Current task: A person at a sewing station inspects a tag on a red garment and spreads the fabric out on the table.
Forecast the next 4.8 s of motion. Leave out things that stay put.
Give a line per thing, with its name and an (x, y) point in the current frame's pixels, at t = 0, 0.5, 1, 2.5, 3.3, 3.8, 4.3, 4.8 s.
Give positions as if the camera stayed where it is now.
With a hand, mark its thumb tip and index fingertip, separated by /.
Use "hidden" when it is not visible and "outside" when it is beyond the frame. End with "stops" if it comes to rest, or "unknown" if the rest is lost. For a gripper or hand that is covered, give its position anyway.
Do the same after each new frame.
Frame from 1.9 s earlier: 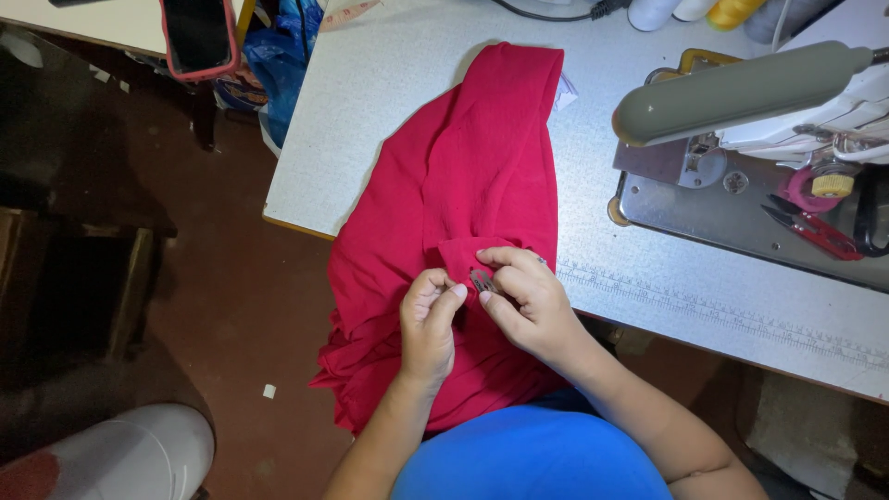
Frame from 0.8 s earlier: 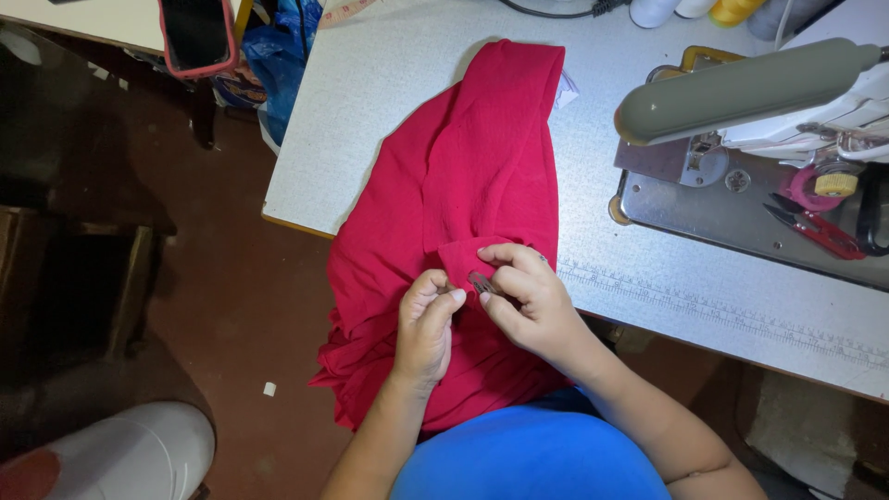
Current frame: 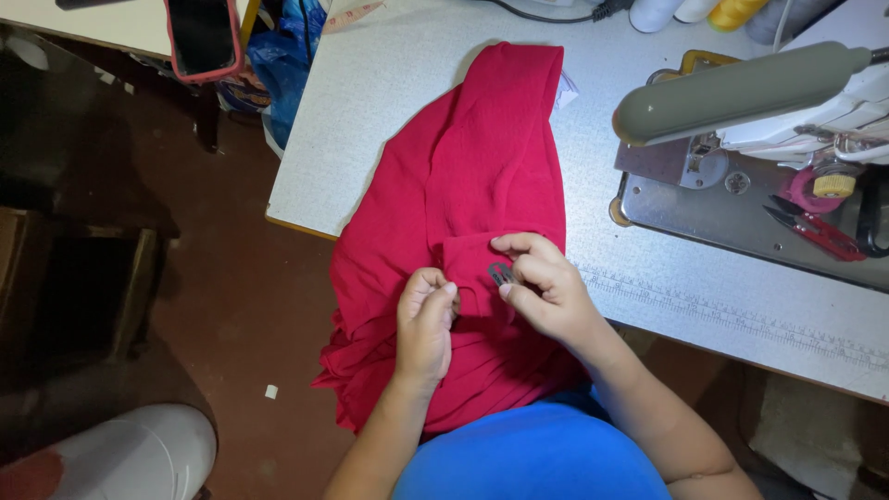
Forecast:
metal razor blade: (500, 275) (515, 224) (504, 265) (514, 265) (483, 284) (477, 285) stops
left hand: (453, 286)/(449, 288) (466, 250)/(463, 251) (473, 260)/(466, 260) (482, 274)/(457, 278) (459, 283)/(452, 283) (455, 288)/(441, 287) (454, 290)/(444, 290) (449, 292)/(441, 291)
right hand: (501, 286)/(518, 295) (515, 238)/(529, 250) (501, 274)/(517, 289) (510, 275)/(524, 292) (480, 295)/(497, 306) (478, 295)/(494, 306) stops

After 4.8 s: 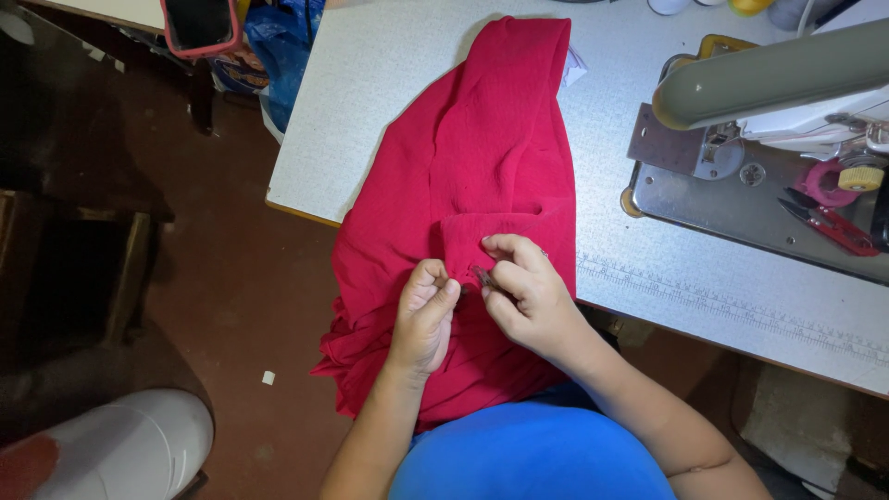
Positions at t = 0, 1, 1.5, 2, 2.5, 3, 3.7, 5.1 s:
red garment: (457, 221) (458, 224) (458, 220) (459, 219) (459, 220) (461, 219) (460, 222) (492, 240)
metal razor blade: (483, 278) (505, 282) (494, 276) (489, 275) (505, 271) (495, 290) (486, 292) (611, 229)
left hand: (455, 281)/(447, 281) (477, 276)/(476, 279) (469, 278)/(469, 280) (470, 280)/(468, 283) (454, 280)/(456, 280) (457, 284)/(458, 282) (456, 293)/(456, 291) (516, 219)/(510, 222)
right hand: (485, 285)/(497, 293) (501, 291)/(517, 304) (493, 284)/(508, 296) (492, 286)/(507, 295) (502, 284)/(517, 294) (492, 298)/(511, 311) (486, 300)/(502, 308) (605, 245)/(613, 257)

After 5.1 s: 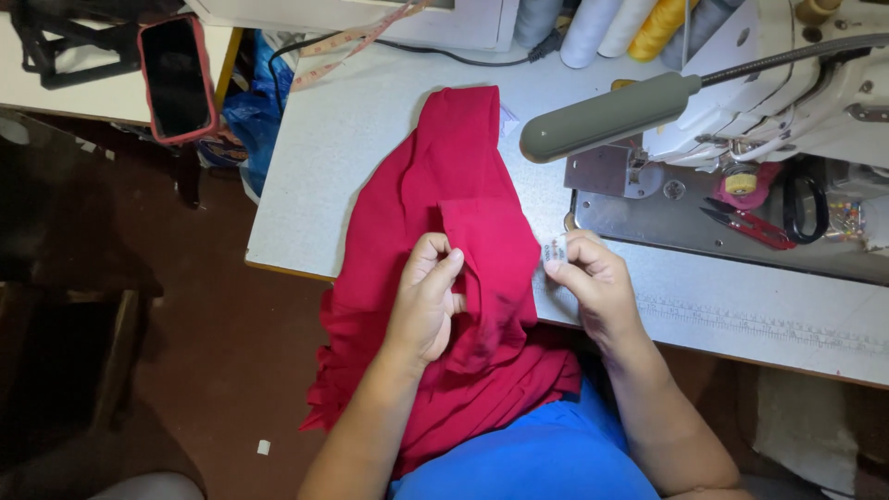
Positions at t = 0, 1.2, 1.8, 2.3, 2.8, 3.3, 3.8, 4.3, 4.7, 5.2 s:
metal razor blade: (554, 250) (491, 289) (486, 305) (480, 305) (477, 303) (498, 298) (489, 289) (493, 294) (471, 299) (466, 302)
left hand: (463, 250)/(459, 253) (462, 299)/(455, 305) (460, 313)/(455, 317) (464, 310)/(460, 313) (465, 311)/(462, 312) (449, 311)/(448, 312) (431, 301)/(430, 306) (452, 301)/(445, 309) stops
right hand: (551, 265)/(560, 276) (489, 299)/(505, 309) (485, 309)/(503, 323) (477, 312)/(490, 320) (477, 310)/(489, 318) (498, 307)/(511, 318) (488, 300)/(501, 313) (490, 305)/(506, 318) (472, 306)/(486, 316) (468, 309)/(481, 314)

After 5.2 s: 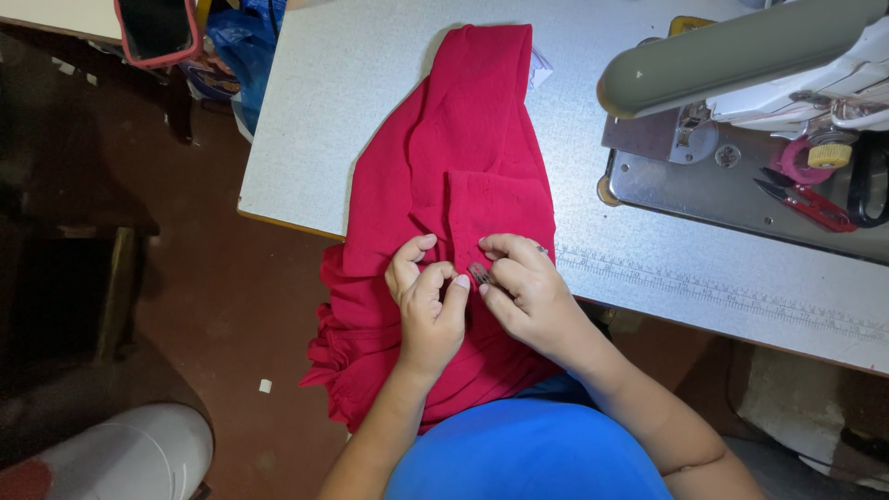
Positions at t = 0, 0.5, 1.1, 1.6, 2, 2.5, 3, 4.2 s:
metal razor blade: (481, 275) (480, 275) (494, 262) (556, 268) (519, 279) (508, 278) (503, 278) (498, 293)
left hand: (465, 278)/(457, 285) (466, 279)/(458, 286) (463, 283)/(461, 288) (490, 276)/(486, 282) (491, 279)/(488, 286) (489, 281)/(484, 284) (477, 288)/(475, 291) (474, 289)/(467, 290)
right hand: (483, 283)/(497, 289) (480, 282)/(496, 289) (495, 275)/(509, 286) (548, 282)/(557, 298) (516, 290)/(531, 306) (505, 287)/(521, 304) (502, 285)/(518, 302) (496, 302)/(515, 316)

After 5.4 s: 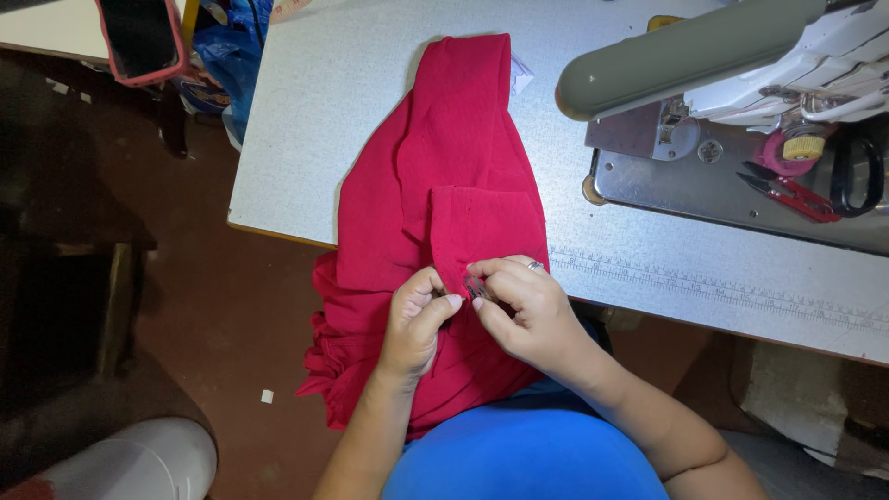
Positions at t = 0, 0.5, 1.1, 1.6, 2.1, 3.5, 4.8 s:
red garment: (438, 235) (439, 235) (438, 235) (439, 235) (439, 236) (438, 271) (438, 267)
left hand: (462, 298)/(458, 300) (456, 298)/(458, 295) (459, 290)/(456, 288) (446, 296)/(443, 294) (452, 297)/(449, 295) (464, 292)/(455, 294) (443, 296)/(439, 294)
right hand: (473, 297)/(491, 311) (488, 291)/(507, 304) (486, 295)/(503, 311) (471, 296)/(489, 306) (467, 296)/(483, 306) (481, 314)/(496, 324) (479, 308)/(492, 311)

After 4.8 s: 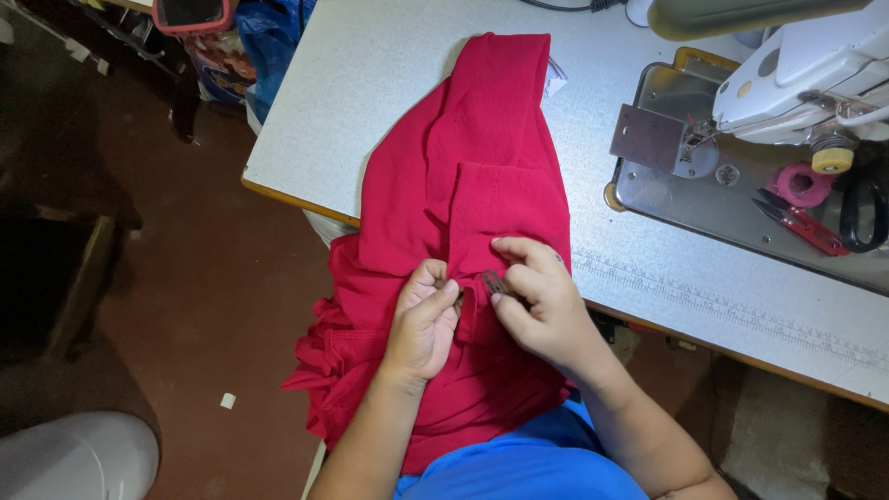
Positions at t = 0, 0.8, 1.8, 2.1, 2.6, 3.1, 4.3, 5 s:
red garment: (456, 247) (483, 254) (483, 237) (485, 232) stops
metal razor blade: (495, 283) (574, 160) (533, 195) (527, 195) (525, 194) (537, 195) (508, 220) (508, 217)
left hand: (456, 280)/(451, 278) (507, 183)/(493, 184) (504, 201)/(498, 200) (511, 200)/(504, 196) (513, 199)/(505, 196) (500, 191)/(494, 188) (502, 213)/(496, 213) (509, 212)/(498, 217)
right hand: (494, 293)/(507, 298) (566, 180)/(571, 192) (533, 207)/(547, 222) (530, 208)/(544, 223) (526, 206)/(543, 220) (536, 210)/(553, 222) (510, 231)/(529, 242) (506, 228)/(526, 240)

